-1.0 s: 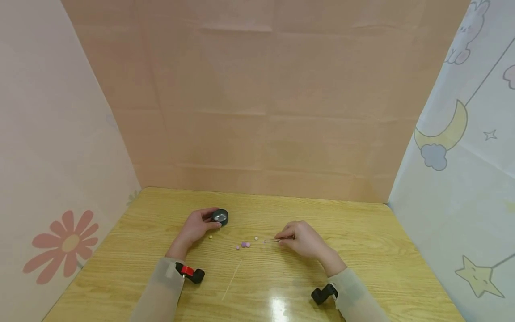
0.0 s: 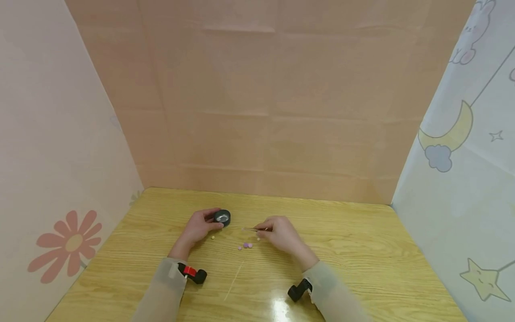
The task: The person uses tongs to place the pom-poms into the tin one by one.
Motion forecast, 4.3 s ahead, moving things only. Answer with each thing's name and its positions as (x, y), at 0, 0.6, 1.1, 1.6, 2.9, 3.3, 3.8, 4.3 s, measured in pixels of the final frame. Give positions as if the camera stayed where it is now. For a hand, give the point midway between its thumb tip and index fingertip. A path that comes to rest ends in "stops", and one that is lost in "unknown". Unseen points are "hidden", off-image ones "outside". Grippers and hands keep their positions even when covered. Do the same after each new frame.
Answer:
metal tweezers: (257, 229) (238, 220) (235, 216) (235, 216) (248, 226) (267, 223) (273, 231) (273, 234)
tiny pale pink pom-pom: (245, 230) (228, 220) (225, 215) hidden hidden hidden hidden hidden
right hand: (258, 234) (238, 224) (236, 220) (237, 220) (251, 230) (268, 227) (274, 235) (278, 238)

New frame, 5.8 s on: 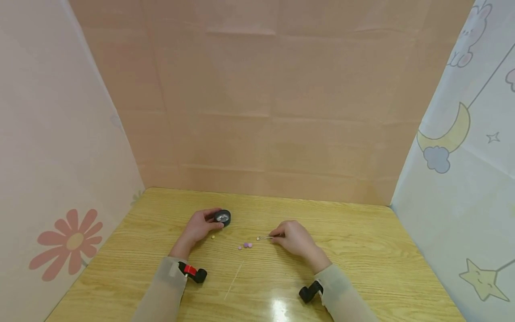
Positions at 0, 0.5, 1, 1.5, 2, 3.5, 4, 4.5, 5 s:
metal tweezers: (270, 237) (270, 237) (269, 236) (269, 234) (269, 230) (237, 220) stops
small cream pom-pom: (257, 238) (257, 238) (258, 237) (257, 235) (256, 230) (227, 218) (226, 218) hidden hidden
right hand: (274, 242) (273, 243) (273, 241) (273, 240) (272, 235) (235, 223) (236, 224) (240, 226) (241, 226)

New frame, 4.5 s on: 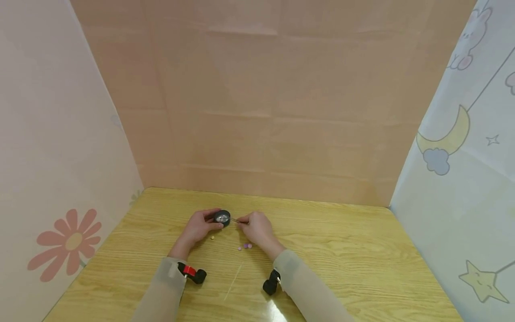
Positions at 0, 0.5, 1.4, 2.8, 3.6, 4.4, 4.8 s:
metal tweezers: (236, 221) (238, 222) (260, 230) (262, 243) (261, 243) (262, 237) (254, 228)
pink pom-pom: (249, 245) (249, 245) (249, 245) (249, 245) (250, 245) (250, 238) (241, 228)
right hand: (239, 226) (240, 226) (263, 236) (266, 247) (266, 247) (266, 241) (256, 232)

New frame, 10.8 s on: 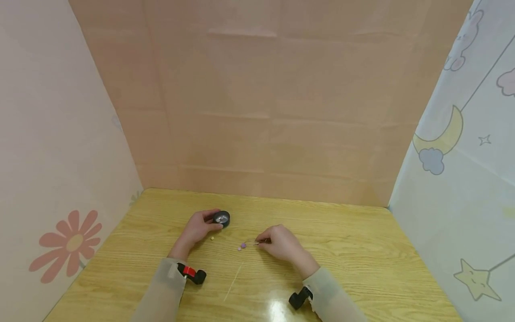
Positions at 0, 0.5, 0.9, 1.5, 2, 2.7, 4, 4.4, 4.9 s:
metal tweezers: (255, 242) (254, 243) (254, 244) (254, 245) (254, 243) (254, 238) (242, 223) (238, 220) (236, 216)
purple pom-pom: (243, 245) (243, 245) (243, 245) (242, 246) (242, 244) (242, 239) (231, 219) (227, 219) (225, 213)
right hand: (259, 247) (260, 249) (260, 249) (259, 250) (260, 247) (259, 244) (244, 228) (239, 223) (236, 219)

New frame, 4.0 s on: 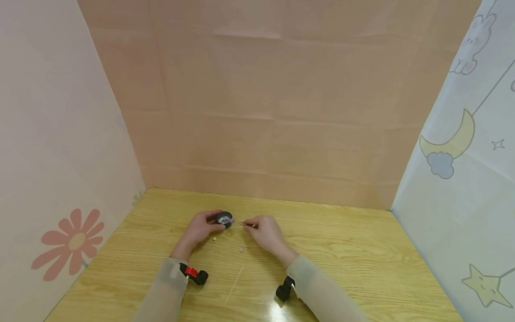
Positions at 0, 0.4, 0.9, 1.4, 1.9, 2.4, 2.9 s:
metal tweezers: (244, 224) (240, 220) (238, 217) (239, 218) (242, 223) (232, 236) (227, 236)
right hand: (245, 228) (241, 224) (238, 220) (241, 223) (242, 226) (232, 241) (227, 240)

